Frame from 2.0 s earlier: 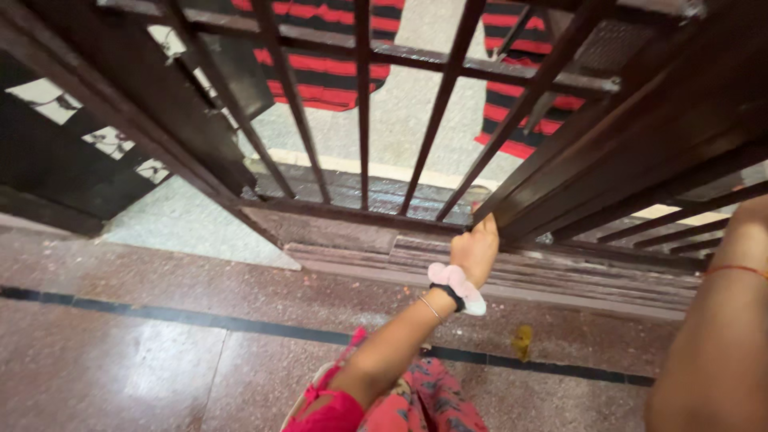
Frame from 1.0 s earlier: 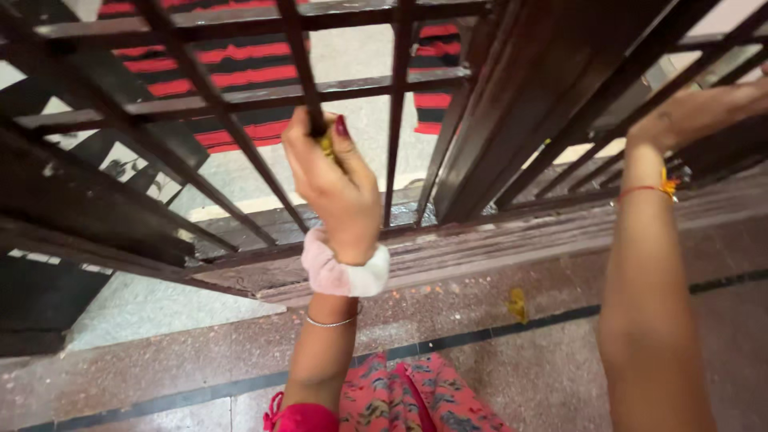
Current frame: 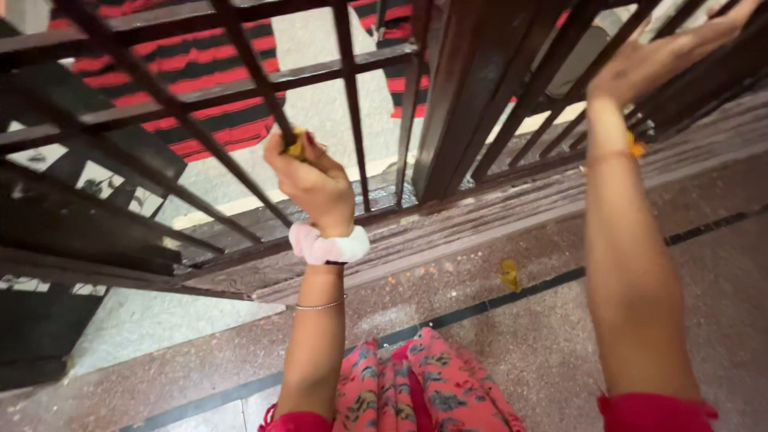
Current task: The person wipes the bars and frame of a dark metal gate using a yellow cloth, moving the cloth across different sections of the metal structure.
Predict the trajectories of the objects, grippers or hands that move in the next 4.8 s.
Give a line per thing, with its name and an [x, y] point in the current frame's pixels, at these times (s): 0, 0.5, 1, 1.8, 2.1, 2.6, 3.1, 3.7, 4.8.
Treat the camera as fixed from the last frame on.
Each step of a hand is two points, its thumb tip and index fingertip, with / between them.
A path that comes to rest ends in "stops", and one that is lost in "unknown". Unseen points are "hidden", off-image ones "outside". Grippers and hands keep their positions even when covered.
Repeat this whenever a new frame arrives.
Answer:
yellow cloth: [295, 145] [303, 163] [298, 152] [300, 158] [300, 149] [308, 173] [315, 230] [269, 267] [261, 268]
left hand: [304, 138]/[282, 131] [307, 149]/[284, 134] [306, 138]/[280, 129] [310, 152]/[291, 139] [308, 152]/[285, 136] [318, 173]/[303, 161] [324, 226]/[307, 217] [262, 263]/[254, 251] [230, 265]/[230, 258]
right hand: [710, 35]/outside [342, 111]/[331, 76] [325, 125]/[332, 90] [337, 129]/[348, 147] [333, 132]/[339, 142] [338, 137]/[342, 139] [335, 135]/[337, 142] stops

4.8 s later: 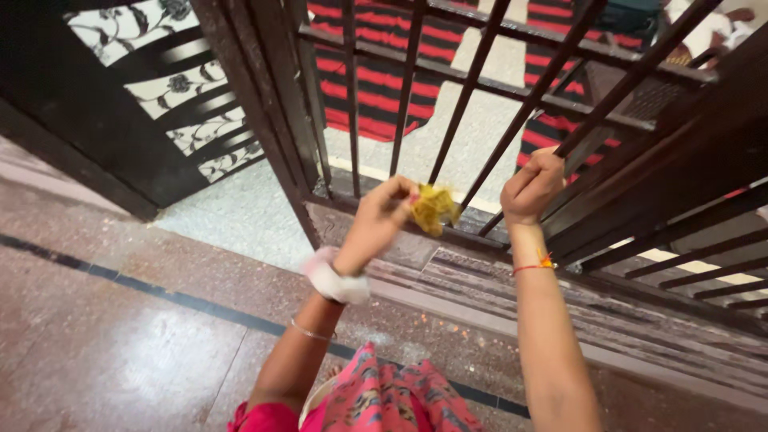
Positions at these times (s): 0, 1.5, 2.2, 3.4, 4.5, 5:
yellow cloth: [433, 208] [457, 149] [479, 108] [410, 202] hidden [389, 99]
left hand: [416, 192]/[418, 188] [445, 133]/[443, 122] [471, 97]/[472, 92] [408, 203]/[412, 190] [374, 199]/[383, 182] [402, 124]/[408, 97]

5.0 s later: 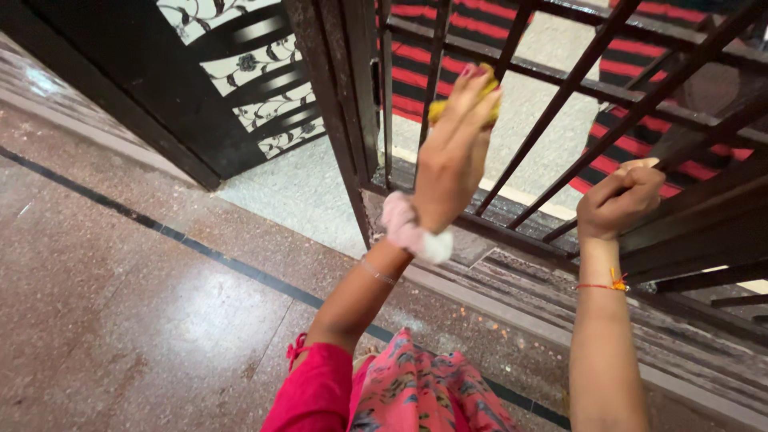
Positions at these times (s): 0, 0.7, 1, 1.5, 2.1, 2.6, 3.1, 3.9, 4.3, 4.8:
yellow cloth: [470, 102] [460, 89] [453, 135] [460, 138] [460, 120] [446, 160] [467, 132] [412, 123] [423, 64] [433, 101]
left hand: [481, 129]/[493, 101] [488, 113]/[518, 97] [461, 160]/[487, 149] [468, 157]/[495, 142] [472, 150]/[499, 131] [461, 180]/[482, 169] [478, 160]/[498, 145] [427, 136]/[452, 119] [441, 104]/[461, 89] [441, 133]/[457, 128]

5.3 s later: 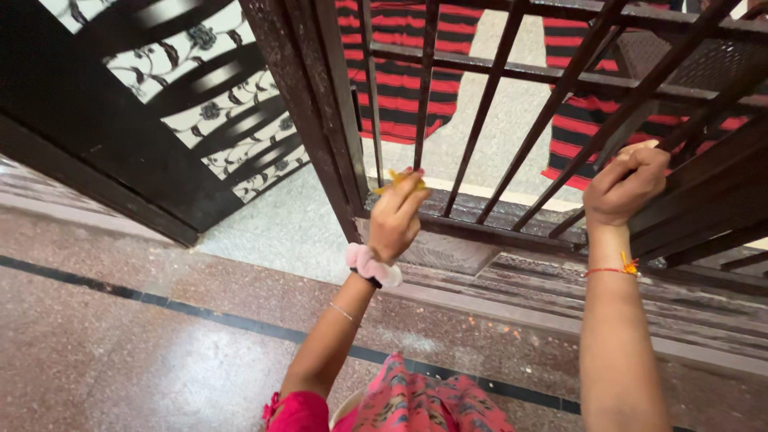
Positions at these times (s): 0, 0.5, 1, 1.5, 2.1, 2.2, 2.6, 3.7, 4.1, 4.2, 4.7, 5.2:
yellow cloth: [402, 182] [374, 101] [372, 104] [379, 137] [385, 190] [386, 192] [385, 192] [400, 226] [405, 231] [400, 227] [415, 205] [560, 226]
left hand: [414, 197]/[426, 187] [380, 105]/[359, 78] [382, 92]/[354, 67] [383, 134]/[370, 107] [390, 180]/[389, 174] [389, 182]/[389, 176] [390, 181]/[390, 176] [405, 229]/[399, 221] [406, 224]/[398, 228] [404, 220]/[396, 220] [411, 230]/[421, 215] [549, 255]/[560, 245]

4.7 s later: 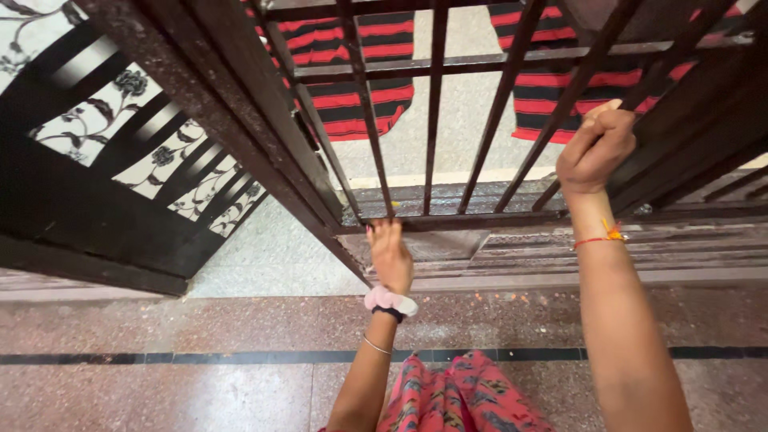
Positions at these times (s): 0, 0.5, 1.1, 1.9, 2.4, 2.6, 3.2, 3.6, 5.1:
yellow cloth: [392, 209] [542, 195] [538, 200] [378, 204] [368, 234] [352, 228] [347, 205] [349, 204] [418, 211]
left hand: [395, 235]/[402, 217] [538, 226]/[546, 214] [550, 227]/[554, 216] [387, 233]/[386, 222] [372, 249]/[372, 228] [350, 242]/[342, 219] [352, 235]/[348, 208] [354, 229]/[350, 201] [440, 233]/[442, 214]

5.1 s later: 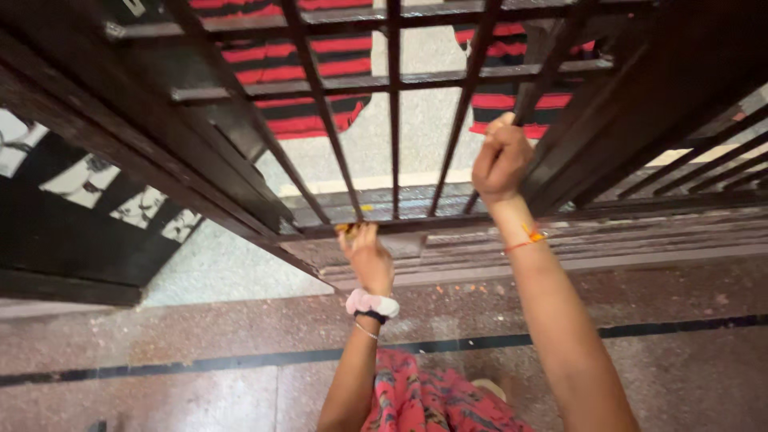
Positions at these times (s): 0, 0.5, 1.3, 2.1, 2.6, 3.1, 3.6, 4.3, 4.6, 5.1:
yellow cloth: [353, 221] [461, 214] [507, 261] [682, 82] [677, 90] [671, 107] [661, 121] [555, 212] [706, 46] [610, 173]
left hand: [376, 242]/[376, 223] [484, 227]/[486, 210] [491, 262]/[493, 247] [669, 128]/[718, 96] [667, 135]/[720, 94] [659, 142]/[706, 118] [641, 156]/[683, 135] [535, 227]/[558, 217] [662, 121]/[718, 93] [586, 197]/[621, 183]
right hand: [494, 132]/[493, 137] [489, 132]/[491, 140] [525, 180]/[520, 177] [681, 120]/[675, 106] [681, 121]/[686, 99] [689, 124]/[701, 93] [681, 127]/[683, 104] [682, 129]/[676, 114] stops

